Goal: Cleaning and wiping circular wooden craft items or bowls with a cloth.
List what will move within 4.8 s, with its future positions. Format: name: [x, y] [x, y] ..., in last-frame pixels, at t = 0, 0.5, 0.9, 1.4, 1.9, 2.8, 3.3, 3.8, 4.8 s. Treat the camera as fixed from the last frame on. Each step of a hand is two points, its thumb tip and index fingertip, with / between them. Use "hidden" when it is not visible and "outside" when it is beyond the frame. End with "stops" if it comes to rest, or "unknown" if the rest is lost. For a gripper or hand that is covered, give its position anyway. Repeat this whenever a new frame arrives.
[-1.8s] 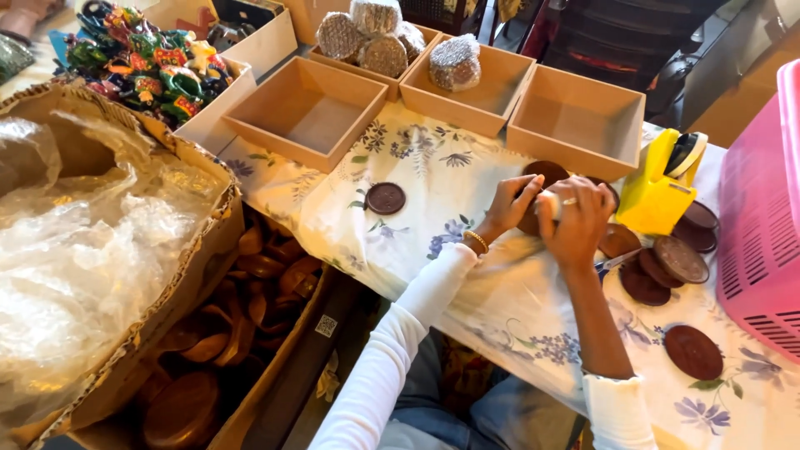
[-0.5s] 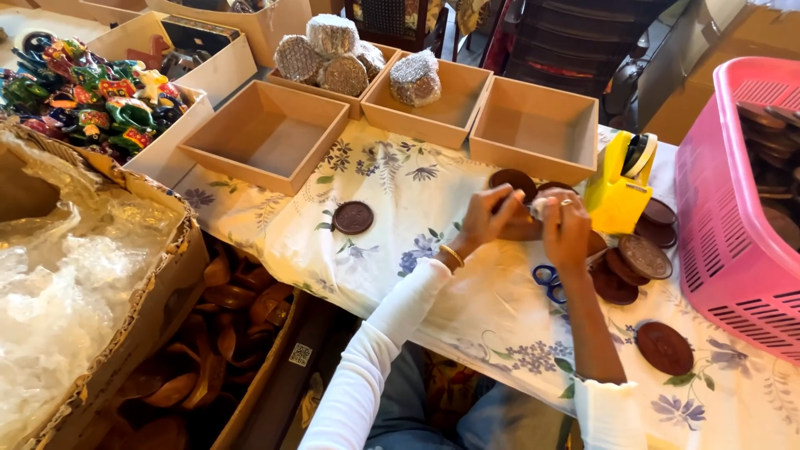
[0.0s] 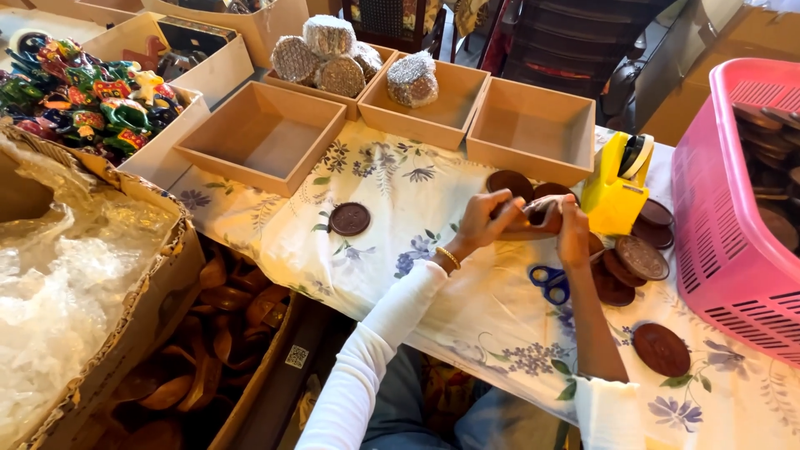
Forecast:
curved brown wooden coaster holder: [528, 226] [500, 222] [512, 212] [514, 224] [497, 221] [519, 213] [513, 226] [505, 227] [524, 219]
small white wiping cloth: [539, 209] [515, 203] [551, 194] [531, 200] [514, 191] [524, 197] [530, 200] [542, 185] [553, 204]
left hand: [520, 202]/[507, 211] [500, 185]/[497, 203] [488, 179]/[494, 191] [502, 191]/[497, 206] [493, 182]/[493, 199] [493, 183]/[494, 194] [502, 192]/[494, 208] [507, 200]/[509, 197] [516, 235]/[504, 210]
right hand: [566, 197]/[545, 206] [516, 204]/[516, 190] [552, 199]/[543, 196] [555, 201]/[542, 191] [504, 209]/[512, 182] [562, 201]/[552, 200] [555, 198]/[540, 196] [517, 204]/[515, 184] [563, 205]/[544, 215]

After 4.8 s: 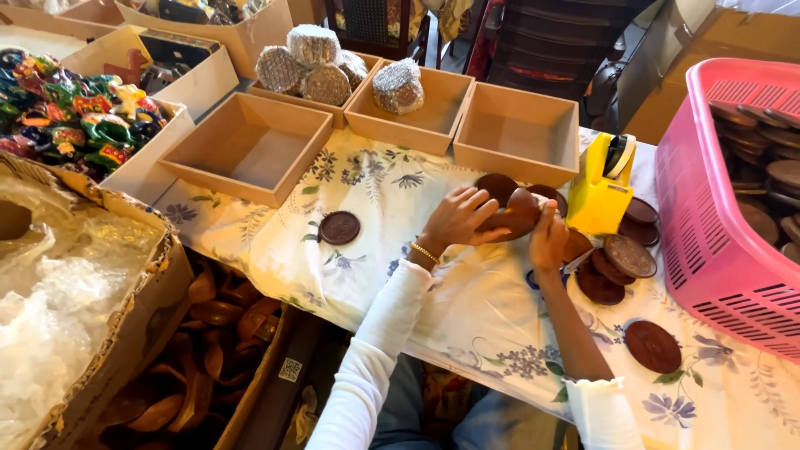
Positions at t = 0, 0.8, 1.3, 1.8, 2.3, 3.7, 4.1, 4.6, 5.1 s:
curved brown wooden coaster holder: [514, 216] [536, 235] [516, 230] [534, 223] [538, 208] [524, 229] [538, 233] [540, 214] [539, 232]
small white wiping cloth: [541, 201] [545, 211] [552, 207] [558, 204] [527, 204] [544, 195] [564, 206] [508, 206] [560, 206]
left hand: [506, 231]/[493, 208] [517, 254]/[515, 240] [512, 245]/[514, 230] [527, 250]/[501, 248] [509, 240]/[511, 232] [508, 253]/[508, 244] [508, 257]/[501, 250] [507, 247]/[506, 238] [507, 257]/[499, 251]
right hand: [550, 201]/[532, 213] [568, 201]/[546, 202] [506, 218]/[505, 205] [576, 199]/[548, 199] [490, 225]/[488, 207] [505, 211]/[507, 203] [577, 200]/[546, 204] [480, 233]/[481, 211] [581, 198]/[546, 200]

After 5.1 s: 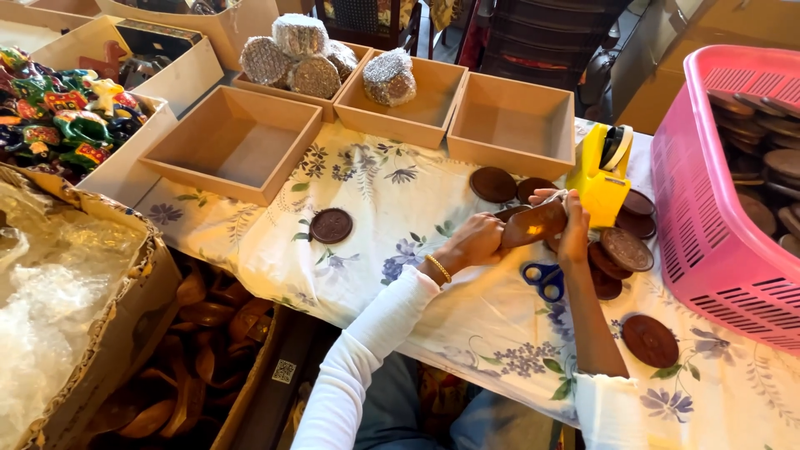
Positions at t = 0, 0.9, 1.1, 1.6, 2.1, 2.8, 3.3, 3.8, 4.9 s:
curved brown wooden coaster holder: [532, 224] [526, 235] [533, 233] [518, 207] [527, 213] [527, 220] [506, 205] [511, 226] [516, 217]
small white wiping cloth: [554, 198] [542, 216] [546, 218] [557, 187] [560, 188] [564, 200] [534, 188] [516, 201] [555, 200]
left hand: [501, 250]/[493, 244] [507, 252]/[503, 246] [505, 252]/[501, 247] [517, 238]/[498, 233] [523, 244]/[501, 240] [516, 245]/[509, 218] [512, 231]/[496, 222] [512, 241]/[505, 235] [515, 236]/[489, 207]
right hand: [574, 189]/[540, 191] [544, 197]/[538, 211] [580, 191]/[553, 213] [563, 194]/[549, 186] [576, 192]/[544, 191] [579, 189]/[559, 202] [536, 195]/[535, 181] [508, 206]/[506, 193] [578, 197]/[551, 191]

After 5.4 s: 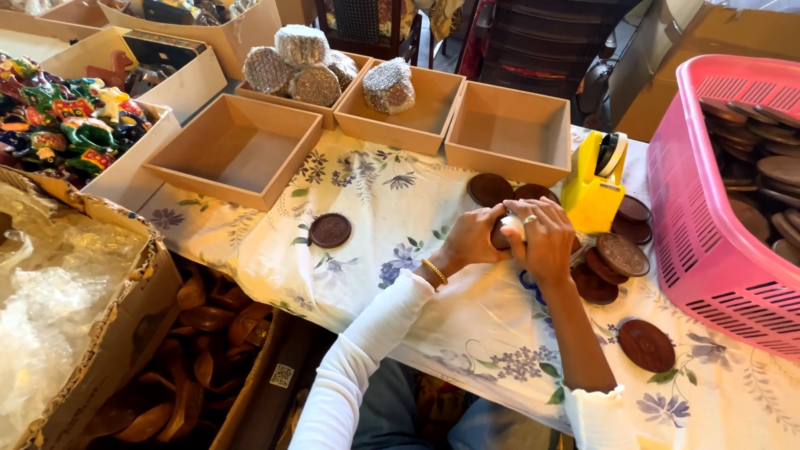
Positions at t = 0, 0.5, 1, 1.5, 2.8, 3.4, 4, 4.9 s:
curved brown wooden coaster holder: [504, 231] [495, 214] [505, 223] [495, 225] [529, 222] [500, 236] [510, 237] [500, 231]
small white wiping cloth: [511, 226] [498, 208] [521, 213] [508, 194] [483, 219] [509, 203] [538, 203] [514, 193]
left hand: [516, 245]/[506, 210] [506, 223]/[496, 207] [520, 239]/[509, 217] [479, 192]/[504, 195] [491, 203]/[499, 215] [488, 200]/[497, 214] [523, 238]/[513, 221] [506, 256]/[509, 233]
right hand: [503, 221]/[513, 199] [495, 211]/[502, 197] [518, 211]/[519, 208] [500, 215]/[501, 188] [493, 223]/[497, 194] [522, 213]/[524, 196] [546, 206]/[531, 217] [526, 210]/[528, 183]

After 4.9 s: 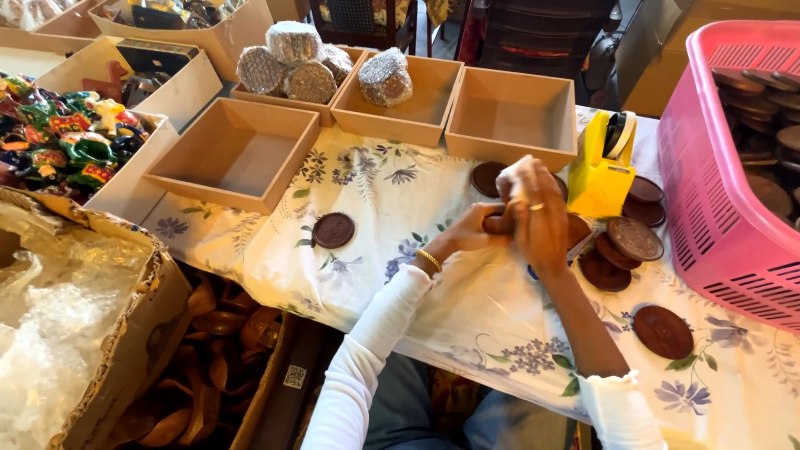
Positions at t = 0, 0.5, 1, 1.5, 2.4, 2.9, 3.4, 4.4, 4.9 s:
curved brown wooden coaster holder: [502, 217] [513, 205] [524, 195] [504, 200] [503, 199] [481, 181] [501, 196] [501, 210] [500, 206]
small white wiping cloth: [514, 179] [540, 205] [481, 196] [533, 200] [529, 185] [483, 198] [526, 193] [497, 187] [515, 194]
left hand: [509, 243]/[511, 220] [502, 243]/[501, 228] [506, 245]/[510, 227] [508, 247]/[511, 225] [507, 245]/[513, 223] [497, 220]/[502, 197] [497, 220]/[502, 202] [518, 254]/[518, 246] [516, 251]/[517, 242]
right hand: [527, 196]/[528, 168] [545, 192]/[540, 175] [480, 216]/[475, 189] [541, 191]/[539, 182] [521, 190]/[534, 161] [482, 215]/[497, 187] [526, 194]/[538, 166] [510, 197]/[512, 177] [516, 196]/[516, 182]

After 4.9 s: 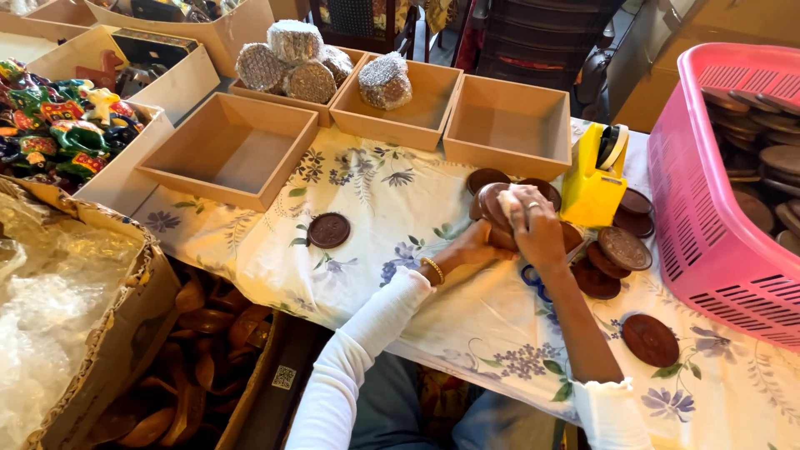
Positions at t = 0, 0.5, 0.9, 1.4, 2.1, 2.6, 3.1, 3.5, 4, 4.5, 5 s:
curved brown wooden coaster holder: [499, 212] [487, 201] [486, 200] [492, 197] [488, 207] [496, 199] [490, 198] [498, 210] [487, 212] [494, 204] [477, 205]
small white wiping cloth: [514, 201] [515, 207] [485, 206] [492, 203] [505, 204] [472, 198] [491, 205] [523, 201] [504, 198] [457, 200] [490, 198]
left hand: [513, 257]/[514, 248] [511, 249]/[513, 237] [500, 239]/[502, 222] [495, 236]/[492, 238] [474, 190]/[501, 192] [476, 193]/[495, 197] [481, 193]/[505, 199] [482, 192]/[504, 199] [470, 191]/[495, 190] [462, 190]/[487, 192] [454, 186]/[487, 188]
right hand: [515, 202]/[515, 189] [512, 221]/[509, 200] [491, 226]/[486, 202] [500, 222]/[493, 203] [508, 214]/[504, 191] [484, 222]/[483, 200] [498, 216]/[499, 195] [524, 207]/[519, 192] [506, 210]/[499, 191] [474, 222]/[473, 199] [482, 221]/[487, 195]

